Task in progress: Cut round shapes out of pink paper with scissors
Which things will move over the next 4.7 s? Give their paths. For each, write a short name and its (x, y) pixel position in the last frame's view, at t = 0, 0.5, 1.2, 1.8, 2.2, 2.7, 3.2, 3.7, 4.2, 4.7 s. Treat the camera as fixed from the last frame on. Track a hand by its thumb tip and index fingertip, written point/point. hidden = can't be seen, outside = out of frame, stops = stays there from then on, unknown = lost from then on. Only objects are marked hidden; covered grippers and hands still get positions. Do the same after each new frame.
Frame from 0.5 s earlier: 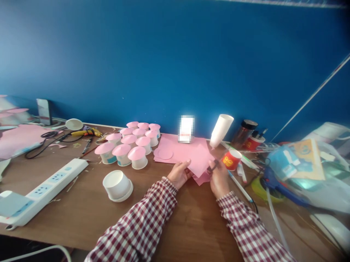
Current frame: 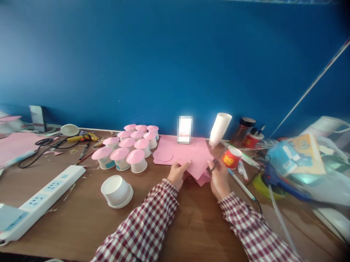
black-handled scissors: (212, 167) (210, 163) (195, 167) stops
small pink paper piece: (196, 162) (194, 158) (179, 154) (181, 155) stops
left hand: (193, 162)/(192, 159) (191, 161)/(190, 164) (182, 155)/(179, 155) (185, 157)/(183, 158) stops
right hand: (208, 160)/(211, 157) (203, 162)/(205, 157) (191, 171)/(189, 166) (191, 172)/(188, 167) (191, 172)/(188, 168) stops

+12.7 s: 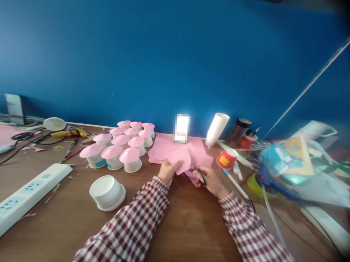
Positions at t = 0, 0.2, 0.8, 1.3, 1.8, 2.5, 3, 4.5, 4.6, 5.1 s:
black-handled scissors: (196, 168) (197, 168) (201, 164) (199, 163) (202, 164) (201, 166) (202, 166) (195, 181) stops
small pink paper piece: (180, 159) (181, 160) (182, 161) (181, 157) (182, 158) (186, 160) (189, 160) stops
left hand: (183, 160)/(181, 157) (185, 161)/(184, 158) (186, 162)/(185, 159) (185, 162)/(183, 158) (185, 161)/(183, 159) (184, 161)/(183, 160) (185, 161)/(184, 160) (185, 163)/(189, 166) stops
right hand: (193, 171)/(192, 173) (193, 170)/(194, 174) (197, 166)/(195, 167) (197, 165)/(196, 163) (199, 164)/(201, 168) (198, 164)/(202, 166) (199, 164)/(202, 168) (190, 175)/(188, 172) (189, 176)/(188, 174) (189, 179)/(187, 175)

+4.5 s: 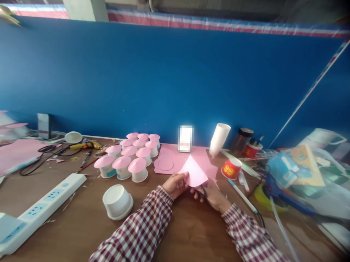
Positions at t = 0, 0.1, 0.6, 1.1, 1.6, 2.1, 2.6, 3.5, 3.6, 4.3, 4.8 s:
black-handled scissors: (200, 191) (200, 191) (197, 191) (202, 173) (201, 173) (202, 171) (201, 171) stops
small pink paper piece: (194, 172) (193, 173) (192, 172) (187, 165) stops
left hand: (189, 173)/(193, 176) (189, 173)/(193, 177) (188, 173)/(191, 177) (182, 166)/(180, 168) (185, 168)/(184, 168) (185, 168)/(183, 167) (186, 169)/(185, 167) stops
right hand: (194, 185)/(193, 182) (193, 186)/(192, 184) (193, 189)/(191, 185) (198, 176)/(199, 170) (198, 177)/(198, 169) (198, 175)/(199, 168) (198, 174)/(198, 168) (198, 175)/(197, 169) stops

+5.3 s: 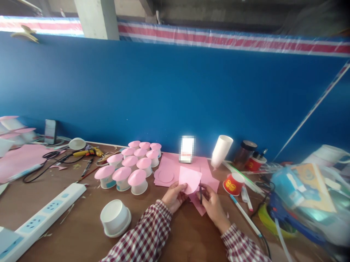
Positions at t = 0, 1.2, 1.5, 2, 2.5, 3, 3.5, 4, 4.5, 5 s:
black-handled scissors: (200, 189) (200, 190) (200, 190) (199, 191) (200, 193) (201, 188) (200, 192) (216, 191) (200, 193) (199, 193)
right hand: (197, 192)/(197, 184) (197, 192)/(197, 184) (197, 193)/(197, 185) (197, 193)/(197, 185) (197, 194)/(197, 186) (197, 193)/(198, 185) (197, 195)/(196, 186) (212, 187)/(213, 180) (197, 195)/(195, 190) (195, 196)/(193, 191)

